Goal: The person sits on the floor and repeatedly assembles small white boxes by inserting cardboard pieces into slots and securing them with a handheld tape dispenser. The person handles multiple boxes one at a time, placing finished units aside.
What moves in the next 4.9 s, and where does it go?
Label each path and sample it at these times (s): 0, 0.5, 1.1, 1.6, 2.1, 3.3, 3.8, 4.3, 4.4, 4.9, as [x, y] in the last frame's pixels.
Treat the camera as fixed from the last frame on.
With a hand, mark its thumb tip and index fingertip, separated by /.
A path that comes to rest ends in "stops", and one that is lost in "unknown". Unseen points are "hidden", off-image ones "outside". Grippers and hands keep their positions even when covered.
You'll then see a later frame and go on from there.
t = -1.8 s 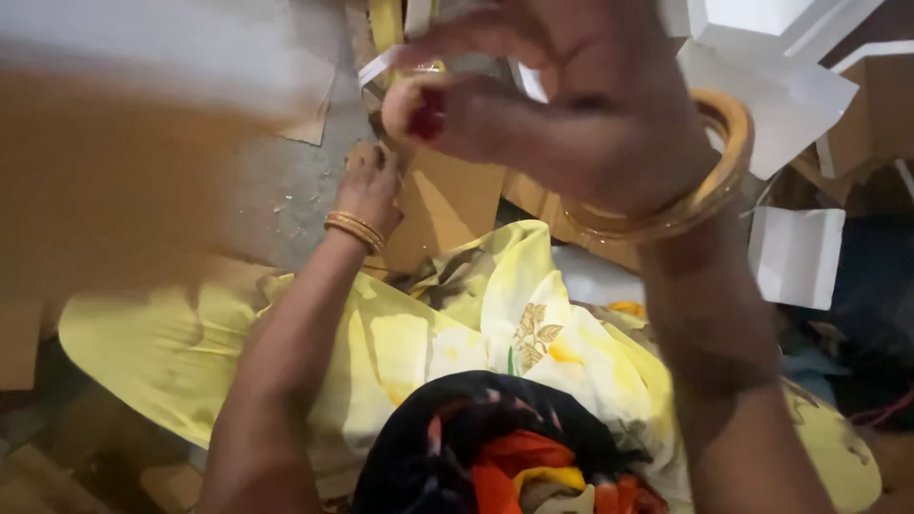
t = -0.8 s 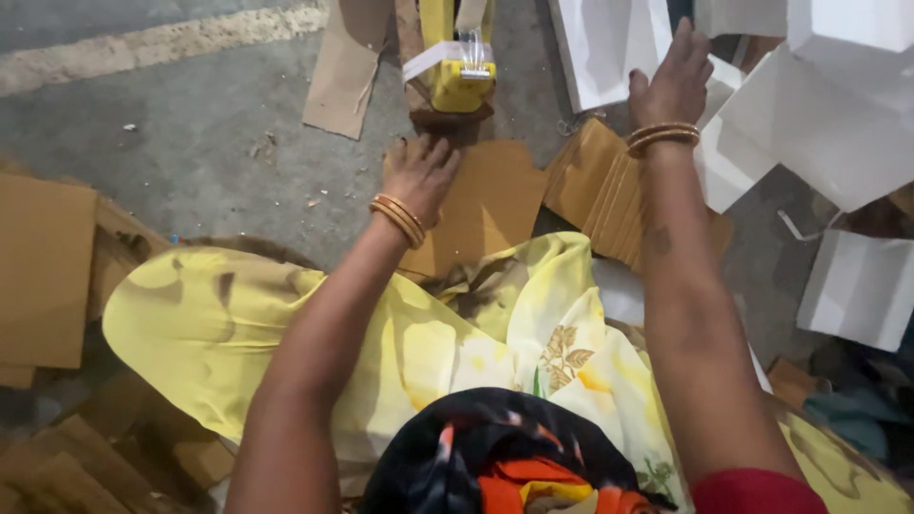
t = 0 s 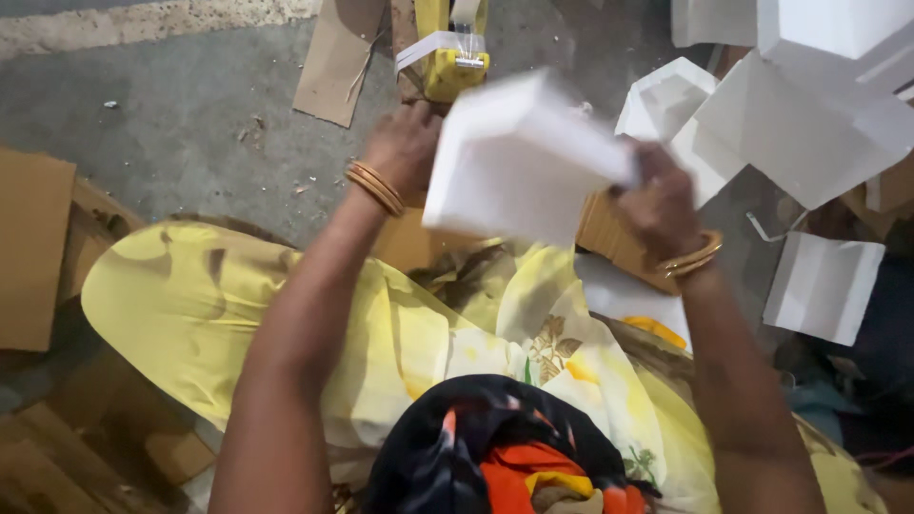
white foam corner piece: [521, 164] [448, 227] [465, 169] [467, 171] [468, 167] [464, 152] [466, 149] [452, 143] [450, 145] [439, 138]
brown creased cardboard piece: hidden [655, 228] [655, 228] [655, 228] [670, 230] [457, 207] [466, 193] [463, 189] [463, 191] [463, 175]
left hand: [431, 154]/[431, 129] [446, 208]/[426, 166] [444, 157]/[454, 126] [455, 164]/[455, 127] [457, 161]/[456, 121] [461, 164]/[459, 130] [433, 159]/[443, 132] [438, 165]/[436, 128] [430, 153]/[434, 128] [428, 145]/[432, 127]
right hand: [618, 185]/[625, 163] [515, 218]/[501, 172] [510, 168]/[529, 125] [602, 230]/[616, 175] [646, 265]/[656, 217] [445, 237]/[432, 200] [522, 188]/[525, 171] [540, 133]/[520, 113] [521, 132]/[506, 119] [524, 28]/[499, 45]

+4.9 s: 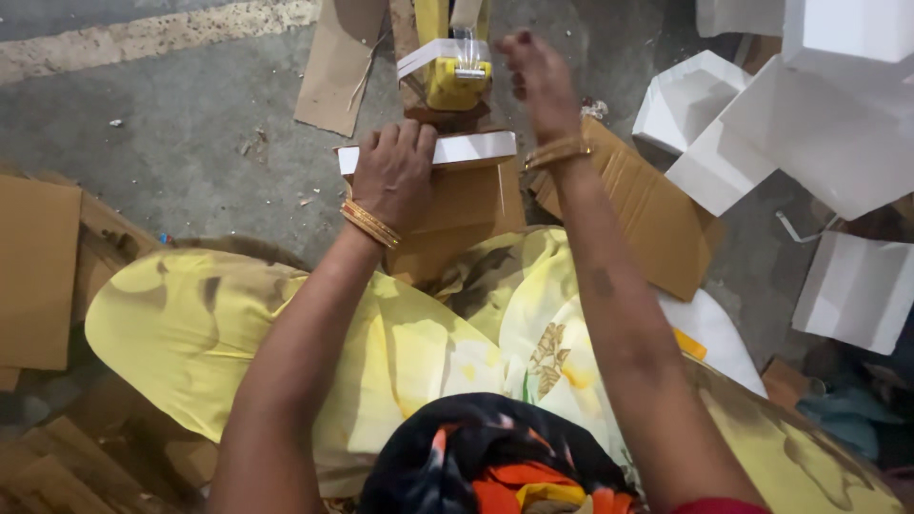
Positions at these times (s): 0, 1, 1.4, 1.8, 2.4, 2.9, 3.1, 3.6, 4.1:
white foam corner piece: [436, 151] [434, 144] [436, 144] [442, 152] [460, 180] [497, 165] [495, 163] [505, 160] [510, 158]
brown creased cardboard piece: [457, 196] [452, 192] [453, 194] [455, 200] [459, 232] [482, 212] [483, 211] [507, 203] [512, 206]
left hand: [424, 160]/[427, 141] [419, 158]/[426, 134] [421, 156]/[429, 133] [428, 159]/[434, 139] [452, 189]/[456, 163] [439, 178]/[438, 147] [438, 177]/[441, 143] [440, 168]/[447, 139] [459, 174]/[452, 142]
right hand: [522, 34]/[497, 51] [497, 163]/[504, 154] [506, 124]/[513, 71] [482, 123]/[498, 63] [502, 165]/[505, 138] [562, 133]/[538, 91] [506, 54]/[495, 52] [462, 203]/[457, 195] [459, 204]/[456, 194]

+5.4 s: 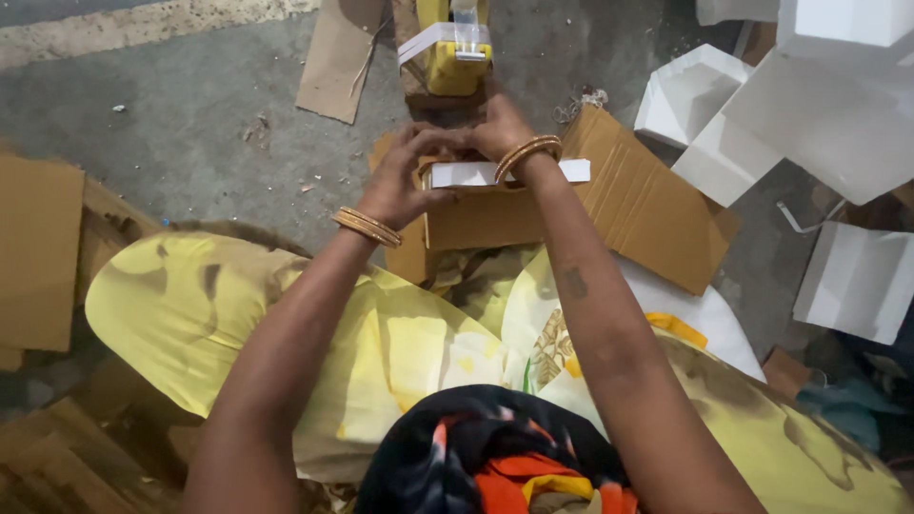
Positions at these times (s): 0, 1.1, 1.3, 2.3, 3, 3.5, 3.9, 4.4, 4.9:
white foam corner piece: [493, 174] [480, 105] [436, 135] [444, 130] [448, 129] [459, 151] [481, 180] [476, 178] [491, 144]
brown creased cardboard piece: [488, 217] [501, 157] [457, 179] [455, 179] [461, 177] [458, 198] [467, 223] [466, 222] [481, 188]
left hand: [450, 200]/[453, 147] [456, 152]/[453, 102] [423, 146]/[430, 116] [435, 143]/[439, 119] [429, 138]/[438, 111] [448, 161]/[458, 131] [466, 185]/[478, 163] [467, 182]/[478, 162] [424, 151]/[426, 126]
right hand: [450, 138]/[464, 92] [539, 159]/[547, 140] [548, 124]/[544, 112] [489, 162]/[486, 153] [495, 99]/[502, 51] [496, 133]/[502, 77] [537, 136]/[535, 113] [519, 180]/[517, 161] [564, 146]/[559, 121]

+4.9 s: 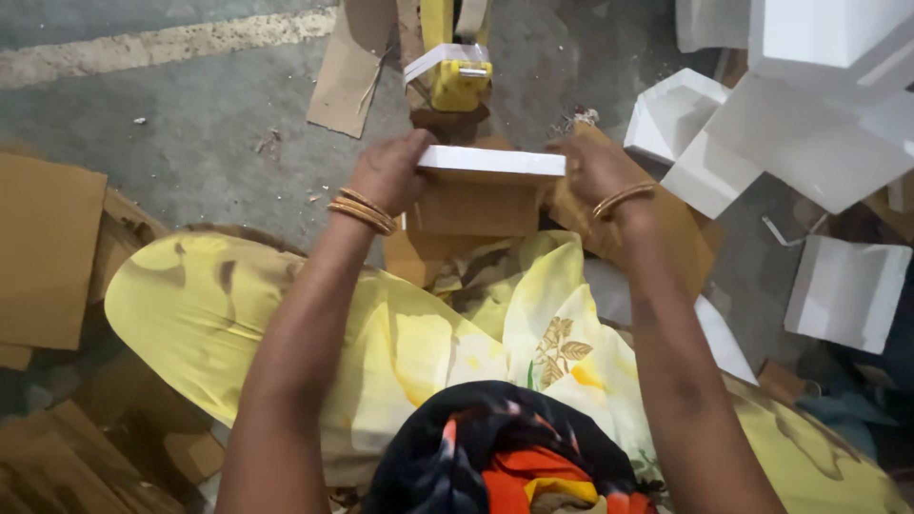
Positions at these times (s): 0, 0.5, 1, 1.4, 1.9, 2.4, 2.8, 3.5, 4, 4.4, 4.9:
white foam corner piece: [488, 161] [482, 166] [499, 162] [502, 153] [481, 153] [491, 179] [493, 181] [500, 176] [532, 105] hidden hidden
brown creased cardboard piece: [480, 203] [484, 209] [503, 205] [506, 195] [485, 202] [487, 222] [489, 223] [490, 220] [539, 163] hidden hidden
white foam corner piece: [831, 40] [831, 40] [831, 40] [831, 40] [831, 40] [831, 40] [831, 40] [831, 40] [831, 40] [831, 40] [864, 68]
left hand: [425, 168]/[427, 145] [427, 172]/[441, 144] [438, 180]/[447, 143] [454, 172]/[447, 146] [434, 176]/[444, 146] [450, 197]/[440, 160] [458, 208]/[458, 161] [436, 195]/[441, 166] [437, 214]/[436, 171] [437, 217]/[437, 162] [435, 210]/[437, 153]
right hand: [556, 163]/[551, 141] [483, 64]/[482, 73] [455, 196]/[451, 192] [457, 198]/[456, 190] [462, 120]/[486, 65] [463, 147]/[483, 91] [462, 150]/[478, 105] [493, 187]/[504, 140] [585, 136]/[582, 94] [545, 57]/outside [859, 73]/[888, 76]

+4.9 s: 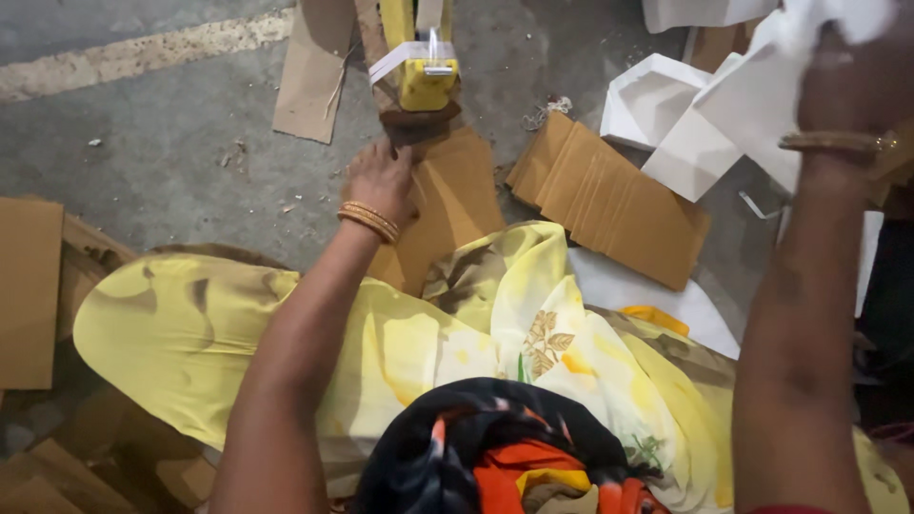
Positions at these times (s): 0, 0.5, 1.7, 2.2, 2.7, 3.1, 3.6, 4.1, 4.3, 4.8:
white foam corner piece: [828, 36] [418, 189] [435, 180] [443, 176] [442, 182] [437, 180] [439, 181] [414, 194] [421, 162] [437, 159]
brown creased cardboard piece: [657, 228] [657, 228] [657, 228] [657, 228] [658, 211] [654, 220] [649, 236] [505, 188] [442, 210] [430, 202]
left hand: [413, 208]/[409, 150] [384, 140]/[376, 116] [422, 162]/[438, 130] [429, 171]/[429, 140] [429, 174]/[430, 142] [428, 172]/[431, 132] [434, 169]/[420, 135] [432, 167]/[425, 144] [428, 168]/[428, 142] [414, 175]/[417, 147]
right hand: [824, 41]/[853, 41] [501, 252]/[493, 231] [469, 172]/[470, 125] [625, 267]/[640, 202] [665, 255]/[659, 203] [670, 251]/[650, 222] [656, 239]/[649, 216] [526, 239]/[512, 201] [439, 275]/[428, 234] [438, 237]/[427, 214]

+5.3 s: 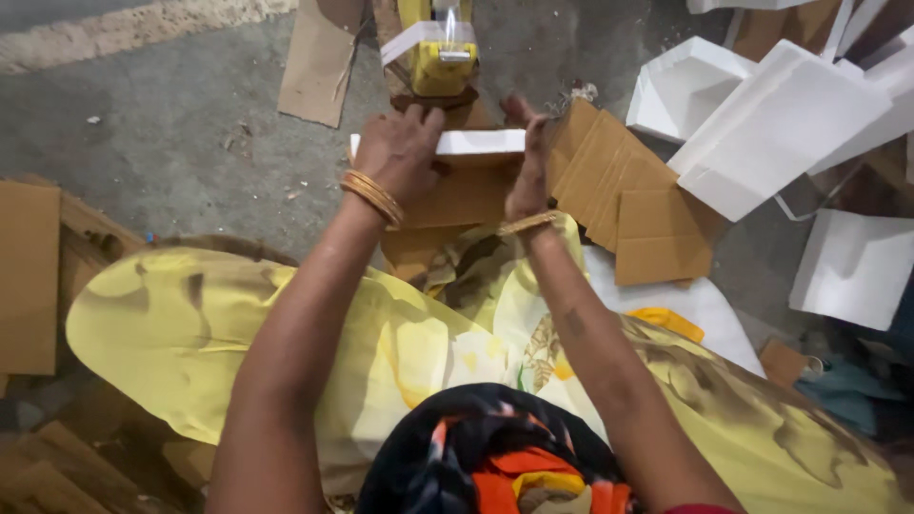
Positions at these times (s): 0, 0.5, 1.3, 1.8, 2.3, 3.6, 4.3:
white foam corner piece: [446, 143] [445, 137] [431, 131] [412, 137] [409, 127] [446, 162] [458, 139]
brown creased cardboard piece: [457, 193] [439, 189] [436, 184] [427, 186] [425, 175] [440, 209] [433, 194]
left hand: [435, 168]/[431, 126] [397, 160]/[373, 105] [412, 135]/[418, 107] [393, 141]/[399, 122] [391, 142]/[400, 116] [423, 163]/[434, 141] [404, 152]/[407, 129]
right hand: [533, 130]/[515, 105] [494, 166]/[504, 132] [501, 151]/[487, 111] [460, 70]/[458, 79] [469, 154]/[473, 147] [484, 143]/[479, 126] [522, 157]/[507, 126]

